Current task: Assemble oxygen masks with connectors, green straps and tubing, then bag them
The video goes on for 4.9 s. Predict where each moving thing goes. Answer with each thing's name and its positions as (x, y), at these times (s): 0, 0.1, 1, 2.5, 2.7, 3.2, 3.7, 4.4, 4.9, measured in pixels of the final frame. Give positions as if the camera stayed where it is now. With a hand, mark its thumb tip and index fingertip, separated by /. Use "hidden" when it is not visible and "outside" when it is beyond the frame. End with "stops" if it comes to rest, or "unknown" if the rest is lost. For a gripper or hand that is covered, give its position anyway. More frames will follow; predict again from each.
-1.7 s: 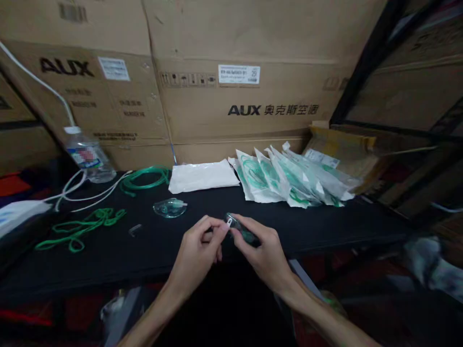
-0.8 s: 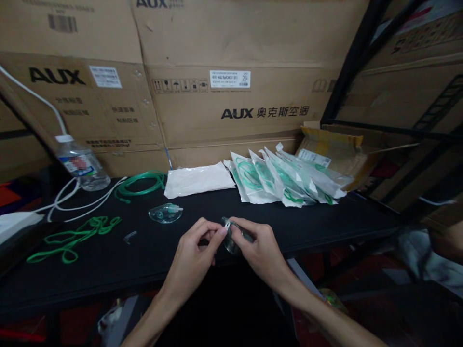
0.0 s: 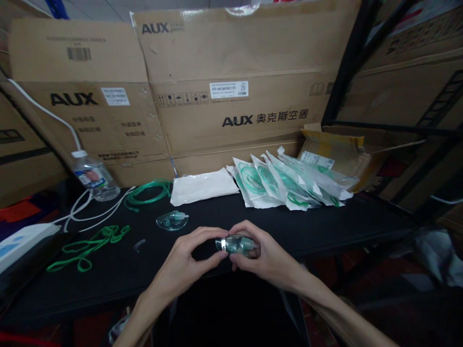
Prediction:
clear green oxygen mask: (237, 245) (236, 245) (238, 246) (237, 243) (232, 241) (213, 240) (191, 217) (176, 217) (176, 220)
metal nose clip: (223, 245) (222, 245) (196, 243) (136, 244) (136, 245) stops
left hand: (225, 252)/(229, 238) (223, 252)/(227, 238) (198, 249)/(198, 240) (138, 257)/(141, 235) (158, 247)/(166, 244) (212, 235)/(217, 232) (180, 214)/(181, 216) (167, 225)/(171, 205) (166, 225)/(172, 212)
right hand: (231, 260)/(230, 240) (231, 257)/(228, 241) (234, 252)/(232, 248) (235, 255)/(230, 241) (230, 257)/(223, 235) (219, 245)/(215, 226) (199, 217)/(198, 209) (183, 213)/(180, 210) (180, 210)/(177, 212)

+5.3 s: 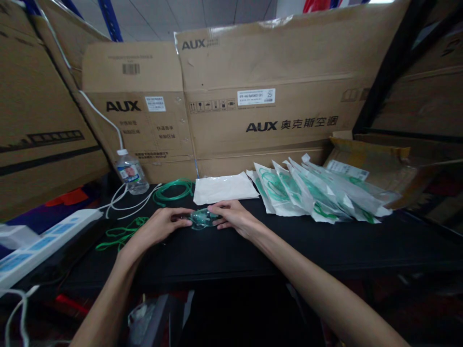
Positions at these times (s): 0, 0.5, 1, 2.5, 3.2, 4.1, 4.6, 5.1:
white and clear pouch: (351, 184) (351, 184) (351, 184) (351, 184) (313, 146) (235, 157) (237, 157) (214, 148)
coiled green tubing: hidden hidden hidden hidden hidden (237, 150) (243, 168) (266, 203)
clear green oxygen mask: hidden hidden hidden hidden hidden (249, 172) (252, 195) (295, 228)
green elastic strap: hidden hidden hidden hidden hidden (238, 169) (248, 199) (285, 226)
left hand: (192, 221)/(195, 213) (193, 216)/(194, 216) (196, 214)/(195, 214) (267, 231)/(268, 228) (256, 192)/(260, 190) (219, 154)/(234, 153) (218, 148)/(225, 150) (202, 142)/(200, 141)
right hand: (207, 208)/(208, 210) (204, 209)/(207, 212) (202, 216)/(209, 218) (414, 199)/(407, 179) (327, 132)/(317, 131) (263, 187)/(261, 187) (257, 189)/(257, 194) (291, 215)/(291, 224)

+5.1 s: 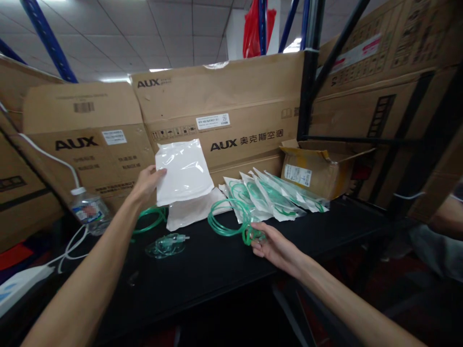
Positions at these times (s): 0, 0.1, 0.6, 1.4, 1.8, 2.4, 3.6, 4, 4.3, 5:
white and clear pouch: (182, 172) (179, 180) (188, 204) (195, 205) (193, 205) (196, 205) stops
coiled green tubing: (229, 217) (235, 215) (237, 215) (238, 217) (236, 217) (231, 224) (221, 265) (226, 264) (225, 269) (214, 264)
clear green oxygen mask: (256, 234) (262, 230) (264, 231) (266, 232) (266, 231) (263, 235) (254, 250) (257, 248) (255, 247) (253, 247)
green elastic strap: (247, 235) (252, 232) (254, 231) (256, 231) (255, 231) (252, 234) (251, 262) (255, 257) (256, 257) (257, 260)
left hand: (168, 168)/(167, 168) (169, 171)/(168, 170) (193, 180)/(191, 176) (217, 204)/(216, 197) (210, 212)/(209, 204) (211, 207)/(211, 201) (240, 234)/(247, 236) (230, 249)/(244, 231) (228, 240)/(234, 238) (236, 235)/(241, 231)
right hand: (250, 224)/(254, 231) (258, 224)/(261, 231) (260, 221)/(263, 229) (263, 222)/(266, 230) (262, 222)/(266, 230) (259, 223)/(263, 232) (243, 234)/(248, 246) (245, 236)/(251, 242) (242, 237)/(249, 243) (242, 235)/(245, 244)

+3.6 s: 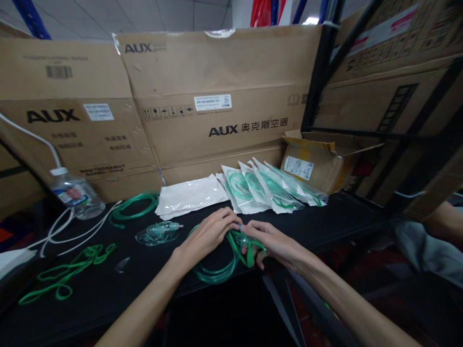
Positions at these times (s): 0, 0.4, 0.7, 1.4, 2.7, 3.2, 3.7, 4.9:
coiled green tubing: (215, 255) (221, 254) (219, 259) (208, 255) (160, 168) (131, 207) stops
clear green oxygen mask: (251, 242) (254, 240) (252, 239) (250, 240) (266, 230) (257, 232) (247, 223) (232, 232)
green elastic strap: (247, 254) (251, 248) (252, 249) (254, 252) (279, 261) (266, 265) (251, 256) (223, 240)
left hand: (237, 225)/(243, 227) (225, 239)/(241, 222) (224, 231)/(229, 228) (233, 226)/(238, 222) (144, 134)/(154, 145) (122, 191)/(118, 191) (145, 181)/(153, 180) (223, 229)/(226, 232)
right hand: (240, 226)/(244, 237) (241, 227)/(248, 234) (239, 228)/(245, 234) (239, 227)/(241, 235) (256, 213)/(255, 227) (247, 214)/(246, 227) (241, 200)/(232, 214) (226, 244)/(221, 220)

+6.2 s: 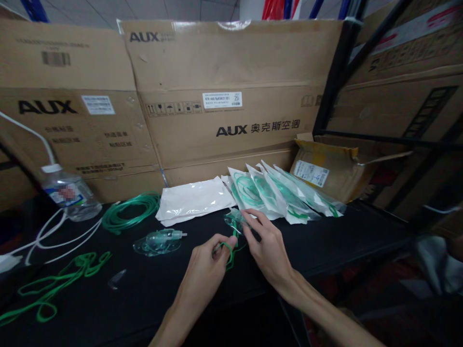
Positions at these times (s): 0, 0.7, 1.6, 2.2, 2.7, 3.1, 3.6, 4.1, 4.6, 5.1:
clear green oxygen mask: (238, 223) (235, 229) (245, 214) (249, 241) (248, 242) (244, 244) (245, 240) (242, 237) (247, 244) (247, 247)
green elastic strap: (229, 251) (224, 256) (235, 272) (64, 274) (77, 264) stops
left hand: (232, 240)/(231, 254) (230, 245)/(231, 252) (219, 264)/(216, 278) (64, 274)/(59, 280) unknown
right hand: (247, 225)/(236, 212) (234, 244)/(232, 213) (241, 222)/(246, 198) (244, 249)/(245, 220) (243, 254)/(241, 224) (242, 257)/(239, 226) (245, 260)/(245, 220) (245, 260)/(244, 223) (246, 255)/(239, 237) (247, 256)/(237, 242)

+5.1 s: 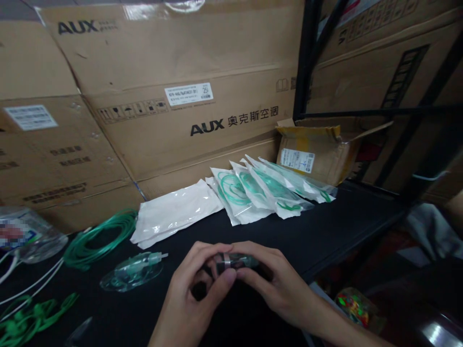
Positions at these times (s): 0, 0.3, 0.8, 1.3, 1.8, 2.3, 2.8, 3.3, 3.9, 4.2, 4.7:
clear green oxygen mask: (233, 262) (234, 266) (236, 258) (238, 256) (236, 255) (243, 263) (242, 257) (241, 254) (234, 255) stops
left hand: (230, 268)/(231, 254) (237, 275)/(231, 253) (228, 266)/(224, 249) (222, 259)/(221, 246) (221, 263)/(225, 256) (225, 268)/(227, 262) (229, 266)/(233, 265) (232, 259)/(231, 260) (232, 255)/(232, 261) (231, 255)/(233, 260) (236, 254)/(236, 261)
right hand: (233, 275)/(221, 258) (235, 274)/(222, 262) (236, 270)/(225, 254) (235, 269)/(227, 251) (234, 265)/(227, 245) (235, 267)/(229, 273) (236, 260)/(223, 248) (235, 256)/(225, 241) (236, 258)/(222, 254) (238, 259)/(223, 251) (241, 260)/(226, 255)

